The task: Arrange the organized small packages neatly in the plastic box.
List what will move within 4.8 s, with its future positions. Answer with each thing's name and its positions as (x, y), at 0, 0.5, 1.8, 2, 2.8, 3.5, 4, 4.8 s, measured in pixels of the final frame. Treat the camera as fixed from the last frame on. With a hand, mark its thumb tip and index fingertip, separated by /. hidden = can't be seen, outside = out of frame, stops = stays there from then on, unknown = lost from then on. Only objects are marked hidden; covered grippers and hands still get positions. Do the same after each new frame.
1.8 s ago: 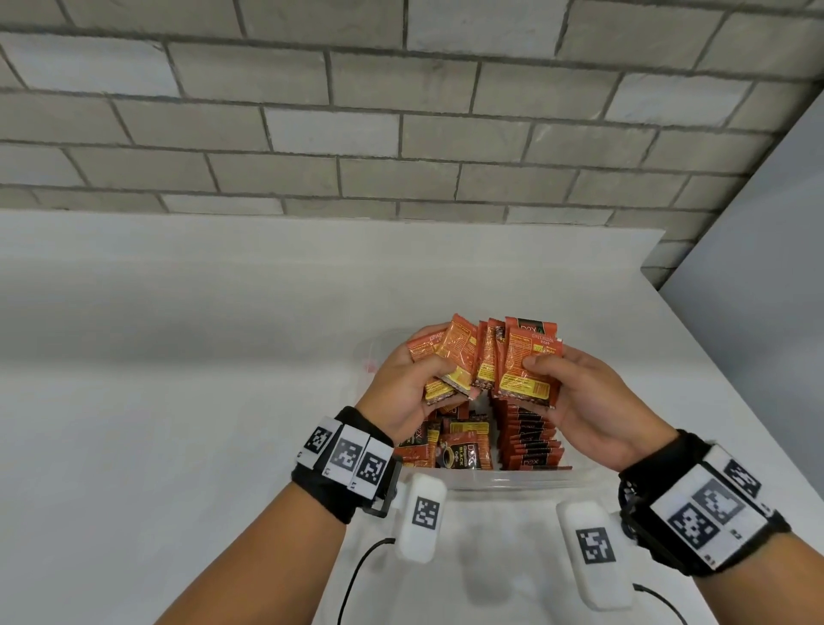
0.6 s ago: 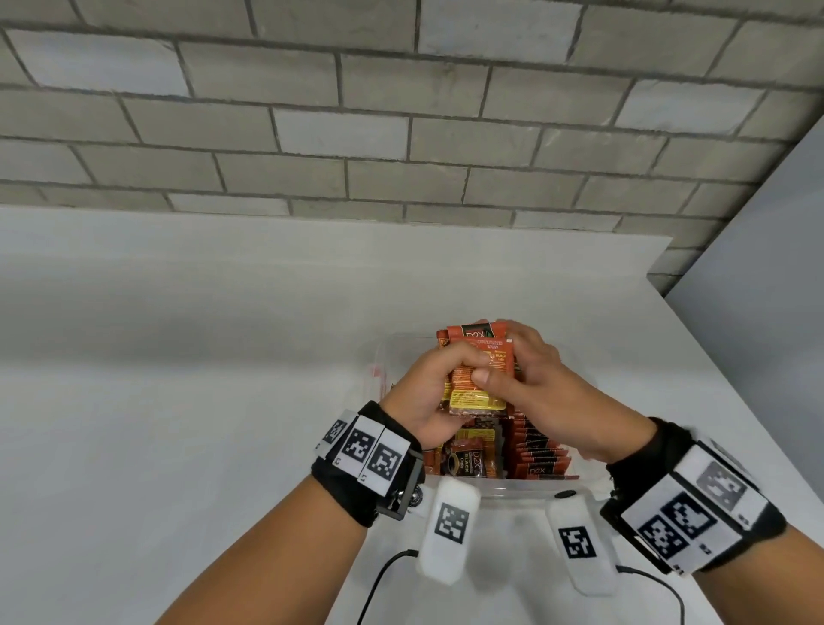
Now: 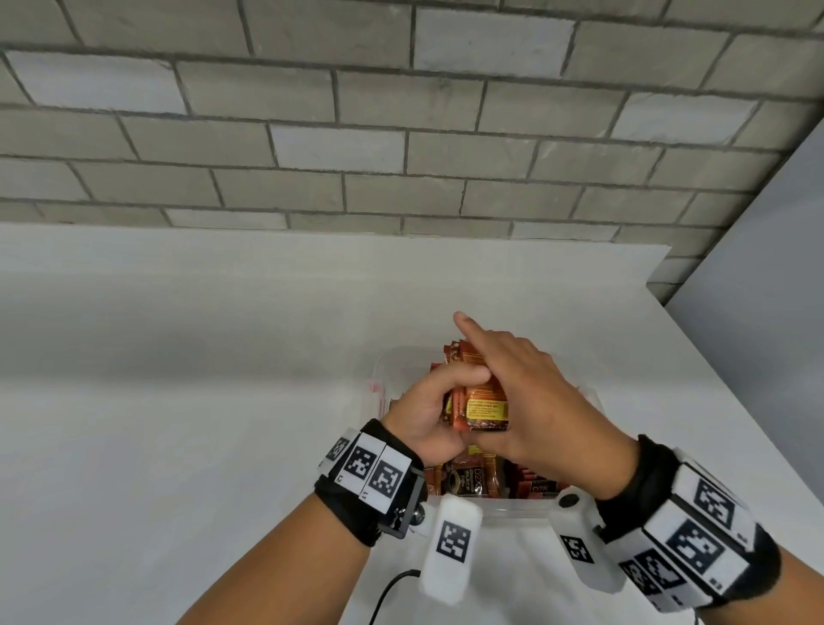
stack of orange coffee sachets: (478, 393) (477, 388) (326, 412) (330, 412) stops
loose pile of orange coffee sachets: (466, 474) (466, 474) (433, 432) (426, 431) (416, 436) (414, 433) (408, 433) (417, 435)
left hand: (502, 375)/(509, 365) (499, 355)/(512, 353) (353, 412)/(363, 380) (354, 413)/(368, 383) (359, 412)/(369, 382) stops
right hand: (456, 438)/(456, 311) (455, 435)/(463, 308) (454, 348)/(477, 377) (440, 355)/(459, 384) (428, 356)/(447, 383) (446, 349)/(465, 373) (436, 339)/(457, 369) (432, 354)/(456, 386)

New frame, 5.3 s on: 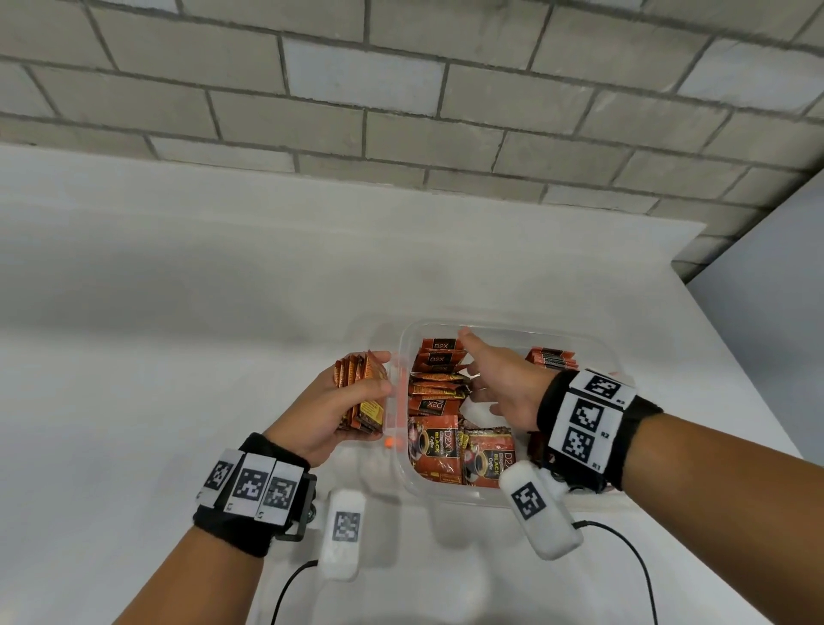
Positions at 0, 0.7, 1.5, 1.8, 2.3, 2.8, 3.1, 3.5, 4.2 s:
stack of orange coffee sachets: (362, 392) (483, 356) (489, 360) (462, 357) (423, 360) (407, 370) stops
loose pile of orange coffee sachets: (443, 415) (456, 440) stops
orange and black coffee sachet: hidden hidden (557, 381) (535, 384) (521, 341) (495, 361) (491, 360) (485, 365) (481, 366)
left hand: (395, 389)/(398, 355) (515, 356)/(519, 322) (534, 374)/(527, 319) (505, 369)/(507, 323) (456, 347)/(451, 315) (432, 358)/(437, 325) (437, 358)/(435, 326) (432, 363)/(434, 328) (440, 370)/(444, 332)
right hand: (464, 325)/(465, 362) (512, 356)/(511, 303) (552, 397)/(565, 363) (543, 347)/(520, 328) (544, 337)/(550, 335) (518, 344)/(512, 346) (515, 341)/(509, 343) (521, 340)/(518, 350) (472, 326)/(483, 326)

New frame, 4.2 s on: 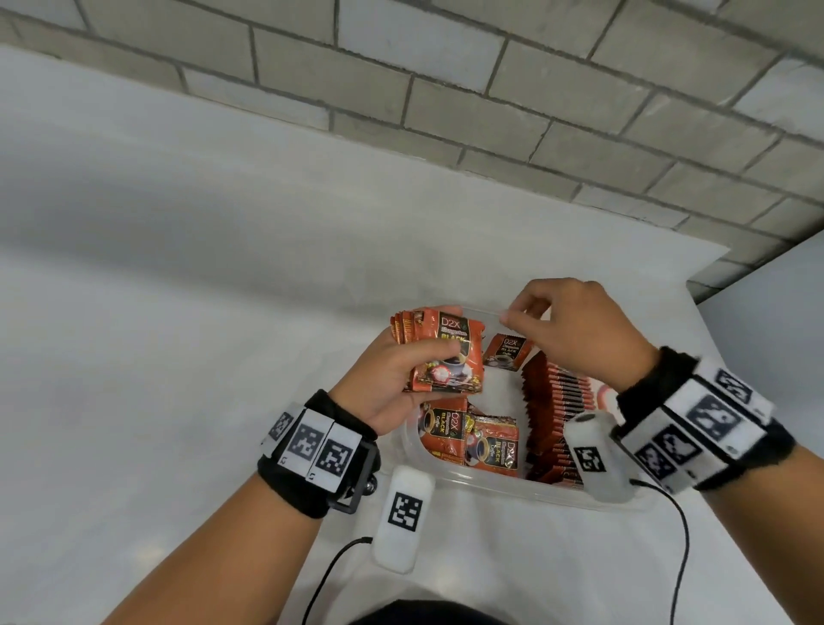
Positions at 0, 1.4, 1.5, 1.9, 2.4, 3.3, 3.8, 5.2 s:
stack of orange coffee sachets: (433, 349) (429, 350) (428, 351) (428, 352) (426, 353) (451, 347) (450, 333) (421, 336)
orange and black coffee sachet: (453, 352) (504, 350) (504, 351) (504, 351) (503, 352) hidden hidden hidden
orange and black coffee sachet: hidden hidden hidden hidden hidden (489, 367) (514, 363) (504, 353)
left hand: (464, 350)/(471, 313) (463, 333)/(464, 313) (455, 337)/(463, 314) (456, 336)/(462, 313) (451, 336)/(460, 312) (492, 346)/(493, 306) (492, 355)/(493, 299) (442, 319)/(443, 295)
right hand: (498, 312)/(508, 314) (523, 345)/(523, 345) (529, 339)/(527, 342) (532, 336)/(532, 344) (536, 335)/(534, 343) (482, 384)/(509, 346) (519, 343)/(516, 317) (531, 340)/(526, 350)

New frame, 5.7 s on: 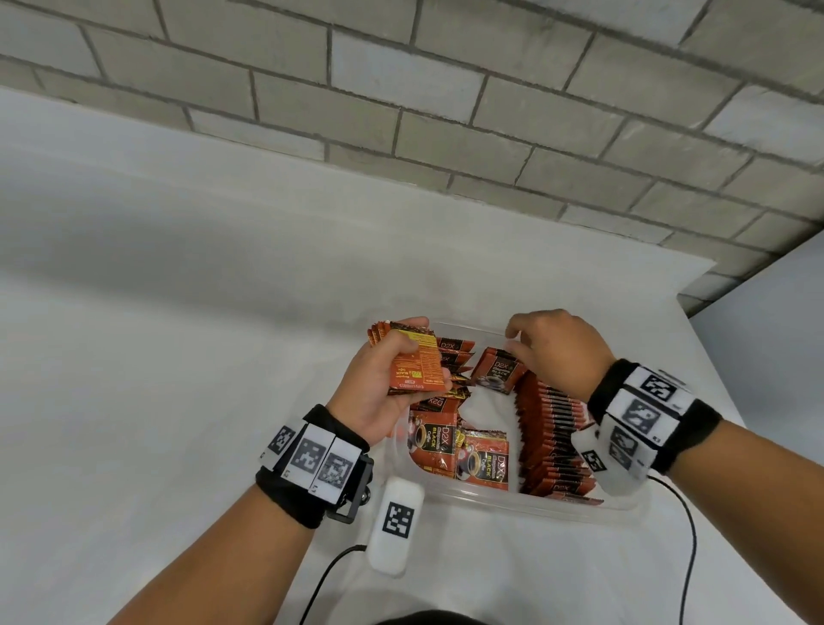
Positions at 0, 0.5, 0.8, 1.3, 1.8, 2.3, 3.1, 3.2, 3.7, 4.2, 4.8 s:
stack of orange coffee sachets: (411, 357) (435, 371) (422, 351) (423, 350) (413, 355) (410, 355) (405, 355) (404, 355) (405, 355) (439, 369) (436, 359)
orange and black coffee sachet: hidden (486, 363) (464, 365) (471, 372) (517, 361) (495, 369) (495, 372) (494, 372) (496, 373) (506, 378) (506, 378)
orange and black coffee sachet: hidden hidden hidden hidden hidden hidden hidden hidden hidden (452, 370) (494, 342)
left hand: (422, 342)/(435, 321) (477, 338)/(484, 338) (463, 352)/(470, 314) (466, 362)/(468, 317) (440, 340)/(446, 314) (433, 340)/(440, 315) (424, 335)/(434, 315) (423, 334)/(433, 316) (423, 335)/(434, 315) (461, 362)/(465, 327) (450, 321)/(465, 319)
right hand: (505, 338)/(507, 337) (498, 355)/(503, 329) (480, 408)/(478, 387) (484, 356)/(486, 316) (532, 353)/(530, 345) (510, 371)/(513, 369) (519, 363)/(513, 366) (519, 360)/(512, 362) (522, 357)/(517, 358) (487, 352)/(485, 336) (516, 348)/(523, 346)

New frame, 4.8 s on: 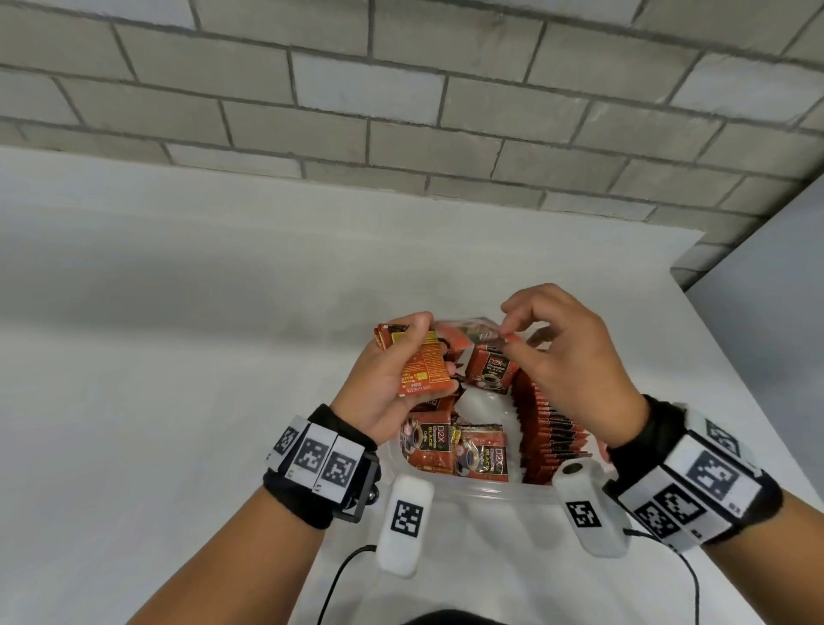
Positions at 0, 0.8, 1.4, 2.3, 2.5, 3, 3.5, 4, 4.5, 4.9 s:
stack of orange coffee sachets: (417, 360) (403, 342) (391, 354) (392, 358) (391, 358) (394, 360) (419, 365) (424, 342) (396, 369) (380, 373)
orange and black coffee sachet: (471, 338) (461, 351) (493, 368) (483, 366) (483, 366) (486, 368) hidden hidden hidden hidden
orange and black coffee sachet: hidden hidden hidden hidden hidden hidden (460, 372) (461, 345) (491, 362) (485, 370)
left hand: (426, 322)/(444, 318) (443, 351)/(436, 299) (414, 336)/(413, 309) (410, 337)/(411, 314) (411, 338)/(412, 314) (392, 338)/(410, 318) (457, 351)/(459, 329) (466, 350)/(461, 304) (430, 365)/(429, 353) (408, 371)/(410, 353)
right hand: (495, 340)/(499, 338) (471, 327)/(451, 302) (511, 366)/(505, 362) (504, 355)/(502, 358) (500, 357)/(502, 356) (490, 353)/(503, 343) (467, 362)/(456, 325) (484, 373)/(488, 337) (505, 353)/(503, 346) (505, 376)/(502, 368)

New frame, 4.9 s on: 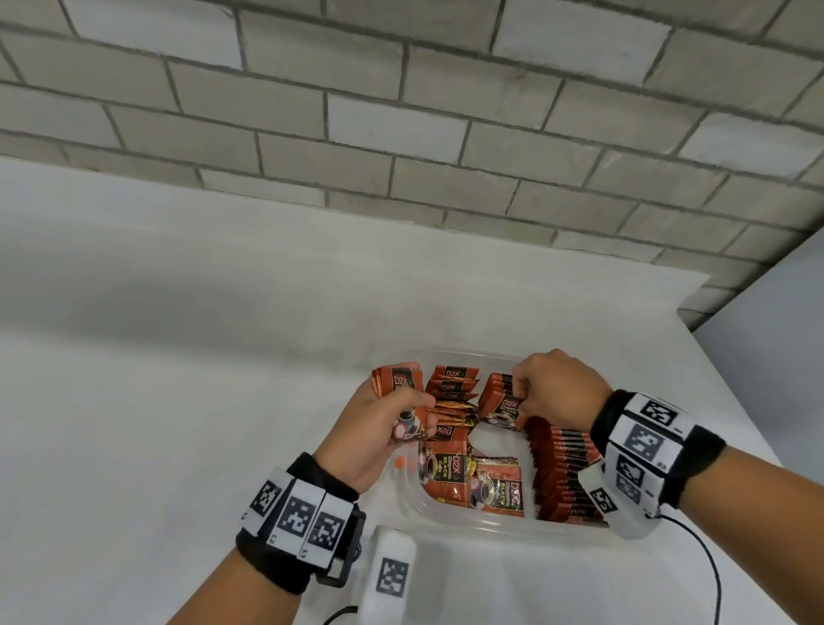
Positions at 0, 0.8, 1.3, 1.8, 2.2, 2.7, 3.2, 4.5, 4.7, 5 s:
stack of orange coffee sachets: (402, 398) (398, 399) (399, 400) (407, 397) (459, 408) (461, 409) (413, 407) stops
orange and black coffee sachet: hidden hidden hidden hidden (493, 423) (520, 417) (510, 403) (500, 405) stops
left hand: (429, 397)/(432, 380) (421, 393)/(430, 390) (420, 386)/(430, 382) (420, 375)/(437, 368) (497, 404)/(500, 383) (498, 388)/(506, 387) (435, 379)/(444, 376) (436, 380)/(445, 384) stops
right hand: (521, 408)/(518, 399) (531, 399)/(529, 399) (524, 390)/(524, 389) (505, 382)/(524, 383) (509, 415)/(496, 364) (536, 404)/(520, 375) (532, 411)/(533, 401) (529, 398)/(529, 399) (523, 399)/(523, 394) (521, 392)/(523, 390)

